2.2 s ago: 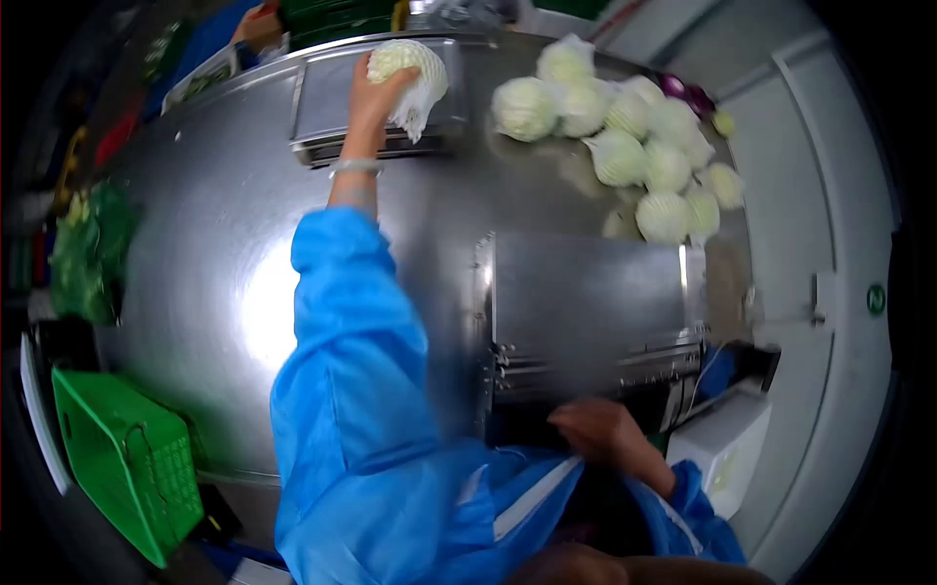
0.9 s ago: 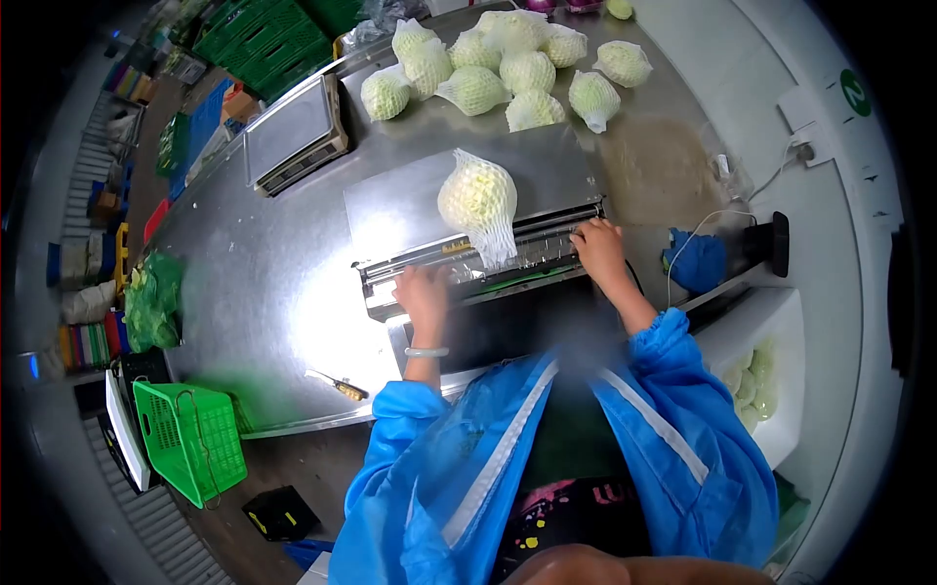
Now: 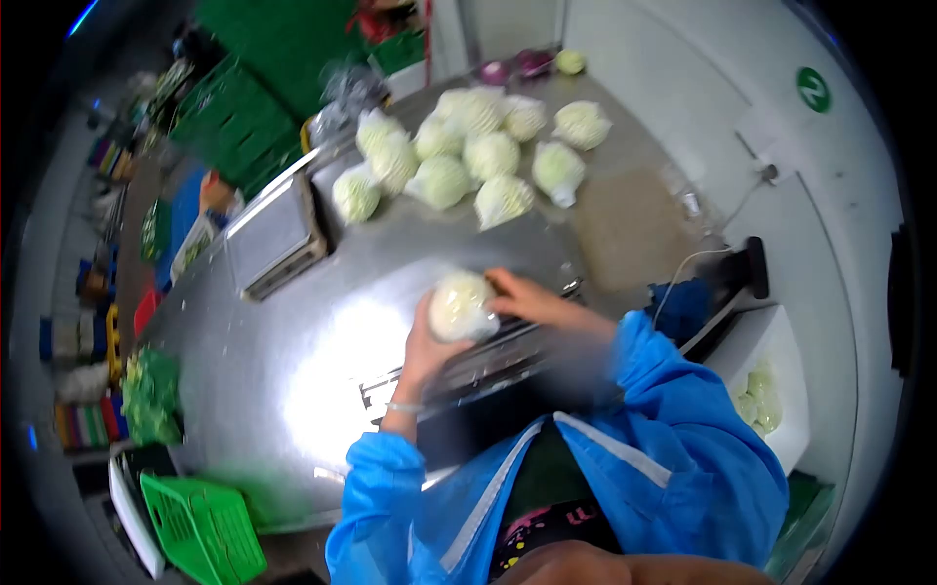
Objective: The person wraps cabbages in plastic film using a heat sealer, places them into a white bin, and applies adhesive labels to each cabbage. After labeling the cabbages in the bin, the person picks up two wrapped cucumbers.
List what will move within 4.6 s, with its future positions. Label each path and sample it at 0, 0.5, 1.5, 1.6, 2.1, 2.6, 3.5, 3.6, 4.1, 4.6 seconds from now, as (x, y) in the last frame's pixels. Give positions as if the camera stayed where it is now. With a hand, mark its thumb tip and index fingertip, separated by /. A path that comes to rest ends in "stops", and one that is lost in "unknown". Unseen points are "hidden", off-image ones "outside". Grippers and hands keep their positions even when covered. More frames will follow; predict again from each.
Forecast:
cabbage in white foam net: (461, 306) (518, 434) (531, 448) (540, 488) (636, 520) (790, 483) (748, 463) (759, 464) (758, 475) hidden
left hand: (469, 340)/(435, 290) (492, 434)/(508, 412) (523, 433)/(512, 428) (543, 459)/(532, 451) (636, 530)/(641, 489) (778, 447)/(789, 440) (759, 452)/(772, 446) (760, 452)/(771, 438) (580, 341)/(578, 322) (480, 191)/(473, 198)
right hand: (486, 306)/(485, 276) (560, 451)/(566, 438) (541, 419)/(540, 418) (534, 469)/(527, 465) (614, 482)/(613, 460) (792, 489)/(792, 465) (742, 484)/(755, 455) (757, 452)/(773, 431) (632, 328)/(630, 307) (527, 187)/(537, 194)

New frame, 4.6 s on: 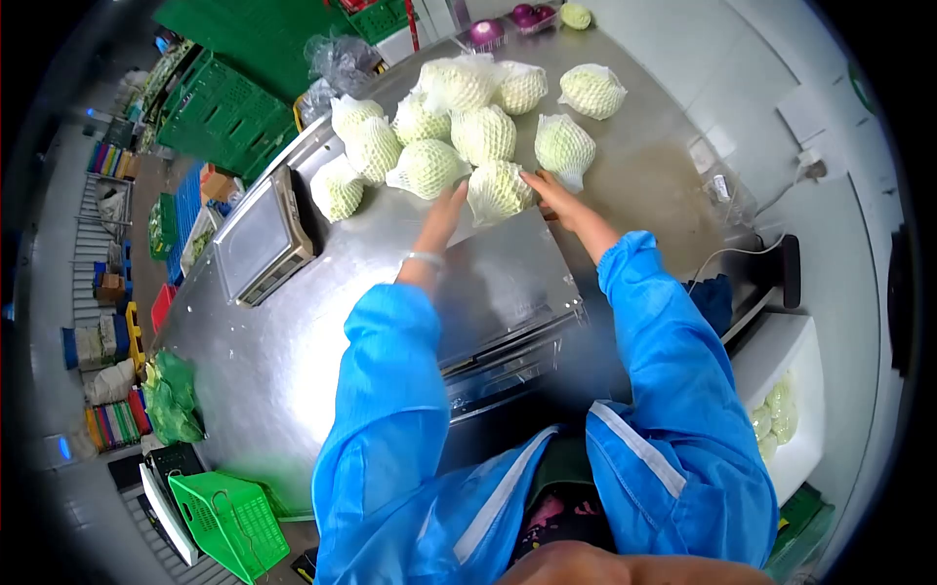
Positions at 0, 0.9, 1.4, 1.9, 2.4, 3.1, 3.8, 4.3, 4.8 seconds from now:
cabbage in white foam net: (498, 192) (434, 308) (438, 316) (443, 318) (443, 318) (456, 388) (521, 450) (529, 451) (577, 547)
left hand: (465, 186)/(460, 190) (407, 355)/(388, 330) (418, 377)/(395, 348) (422, 401)/(411, 400) (337, 329)/(345, 331) (437, 421)/(429, 367) (453, 468)/(470, 476) (521, 445)/(512, 435) (599, 538)/(608, 525)
right hand: (523, 176)/(537, 179) (436, 329)/(425, 274) (448, 353)/(437, 288) (552, 352)/(565, 342) (488, 267)/(485, 258) (484, 391)/(489, 341) (577, 428)/(580, 446) (545, 423)/(555, 427) (575, 531)/(572, 513)

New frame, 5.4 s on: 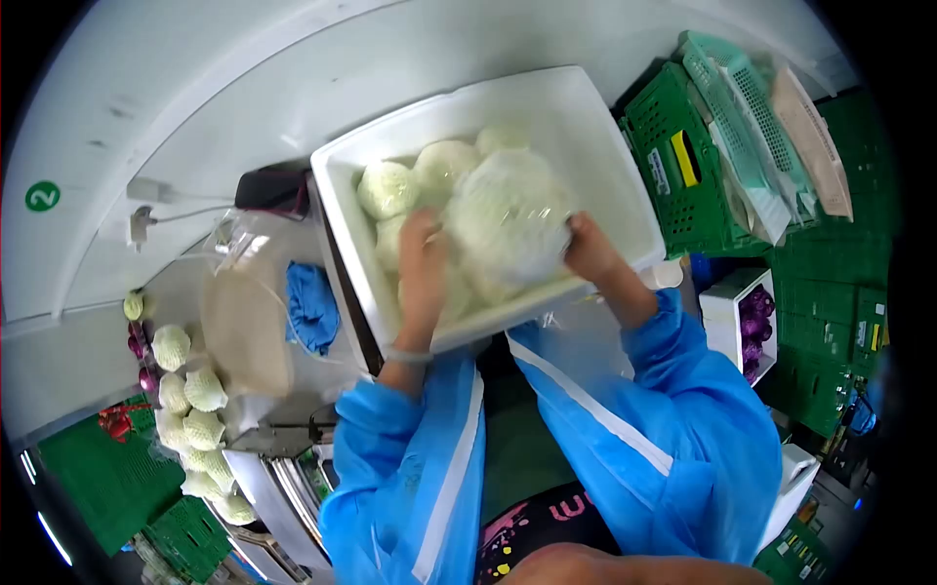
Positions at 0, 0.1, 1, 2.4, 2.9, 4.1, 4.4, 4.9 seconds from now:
cabbage in white foam net: (509, 216) (557, 162) (533, 131) hidden hidden hidden hidden hidden
cabbage in white foam net: (205, 389) (205, 389) (205, 389) (203, 389) (240, 512) (269, 531) (269, 531) (271, 541)
left hand: (437, 245)/(426, 219) (496, 205)/(488, 177) (513, 160)/(511, 144) (269, 530)/(263, 517) (246, 543)/(239, 535) outside (271, 538)/(272, 530) (292, 553)/(265, 542)
right hand: (564, 222)/(530, 196) (596, 166)/(579, 142) (526, 143)/(537, 103) (197, 403)/(185, 370) (243, 515)/(219, 493) (241, 531)/(250, 530) (255, 501)/(254, 495) (283, 544)/(258, 522)

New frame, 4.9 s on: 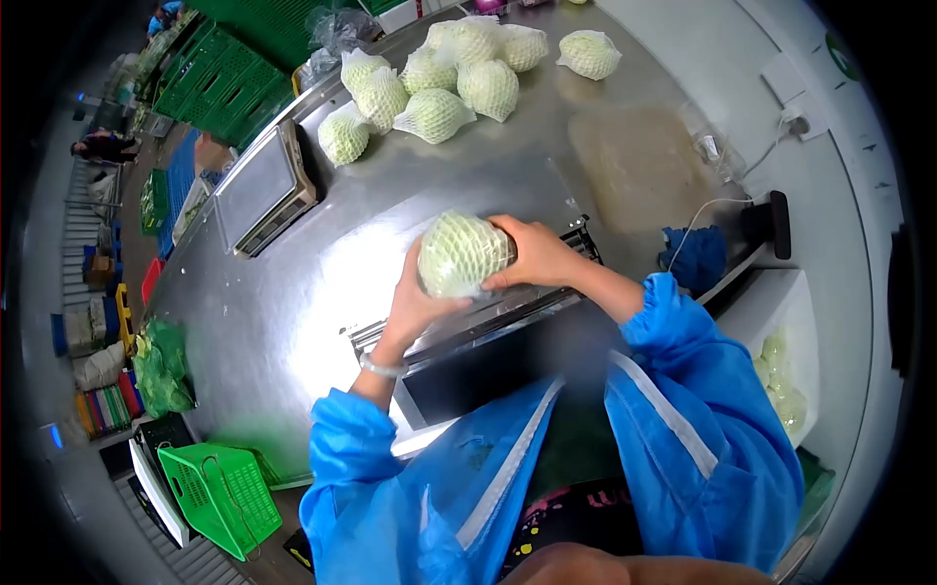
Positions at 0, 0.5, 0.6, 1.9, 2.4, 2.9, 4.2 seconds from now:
cabbage in white foam net: (464, 254) (523, 382) (534, 380) (576, 477) (784, 447) (775, 445) hidden
left hand: (470, 305)/(431, 234) (491, 382)/(514, 391) (494, 408)/(509, 411) (595, 460)/(608, 429) (781, 434)/(790, 414) (743, 455)/(764, 447) (407, 143)/(371, 130)
right hand: (490, 288)/(488, 225) (564, 398)/(578, 386) (569, 382)/(580, 385) (596, 467)/(594, 446) (790, 469)/(789, 442) (775, 437)/(785, 444) (538, 189)/(532, 176)

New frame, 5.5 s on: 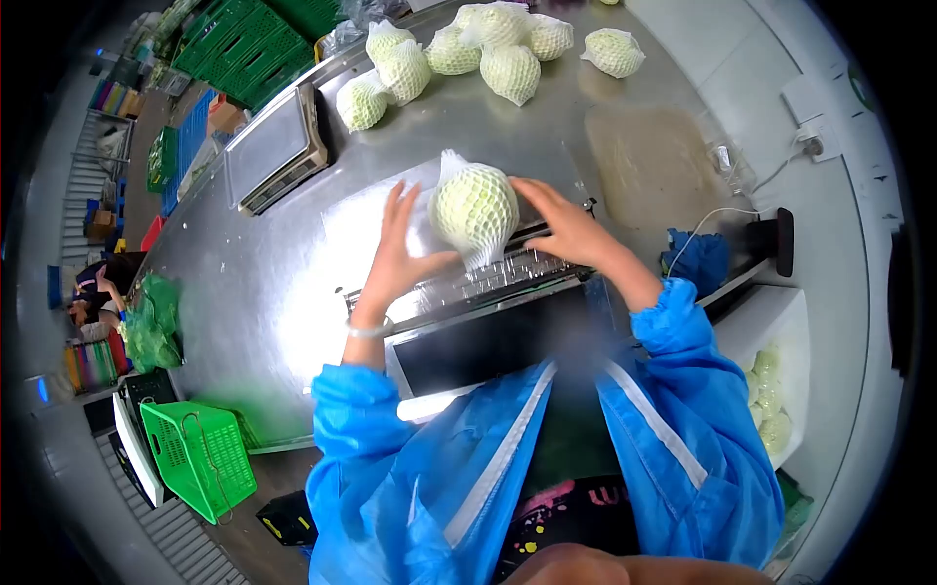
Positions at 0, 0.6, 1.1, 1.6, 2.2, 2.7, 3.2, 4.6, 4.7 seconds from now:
cabbage in white foam net: (474, 209) (471, 212) (476, 209) (493, 311) (523, 355) (506, 377) (550, 469) (784, 389) (759, 352)
left hand: (452, 254)/(420, 193) (382, 316)/(387, 326) (435, 207)/(429, 194) (460, 316)/(474, 296) (444, 365)/(456, 381) (492, 357)/(493, 354) (562, 439)/(576, 431) (697, 431)/(699, 425) (665, 434)/(666, 425)
right hand: (532, 243)/(516, 181) (611, 256)/(605, 265) (503, 190)/(504, 171) (537, 343)/(550, 298) (578, 320)/(583, 340) (522, 349)/(520, 350) (569, 443)/(572, 426) (780, 369)/(770, 343) (748, 330)/(745, 297)

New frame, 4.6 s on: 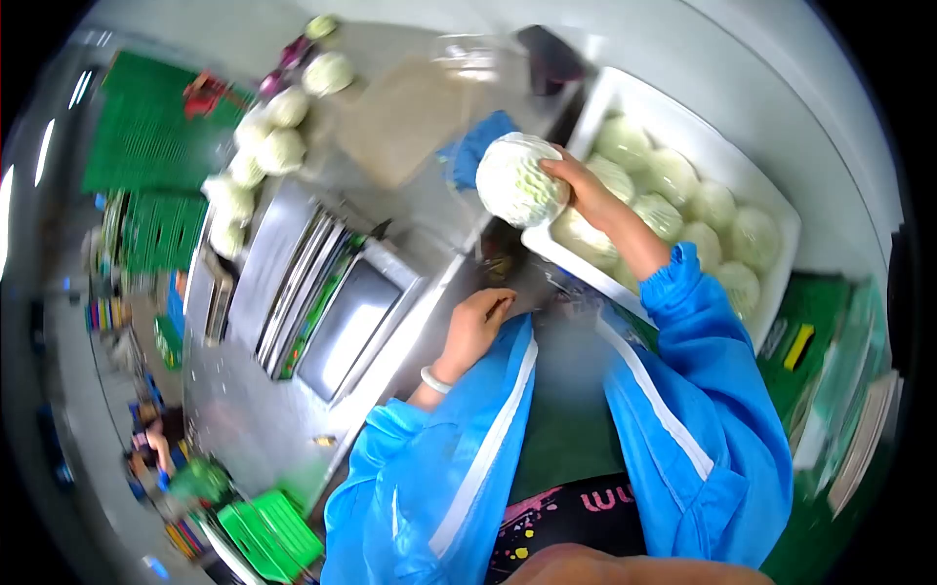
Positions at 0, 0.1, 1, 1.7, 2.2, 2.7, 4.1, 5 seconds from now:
cabbage in white foam net: (521, 178) (466, 176) hidden hidden (450, 212) stops
steel lid of the film wrapping machine: (268, 266) (268, 266) (264, 277) (238, 272) (248, 266) (256, 265) (268, 263) (268, 263)
left hand: (509, 306)/(512, 298) (473, 330)/(474, 320) (244, 358)/(258, 358) (233, 337)/(222, 341) (268, 279)/(266, 268) (251, 295)/(250, 292) (281, 364)/(283, 363) (361, 349)/(365, 338)
right hand: (544, 163)/(534, 151) (461, 170)/(474, 144) (319, 196)/(329, 199) (280, 192)/(279, 186) (263, 214)/(268, 220) (304, 263)/(303, 247) (308, 308)/(314, 304) (438, 361)/(445, 352)

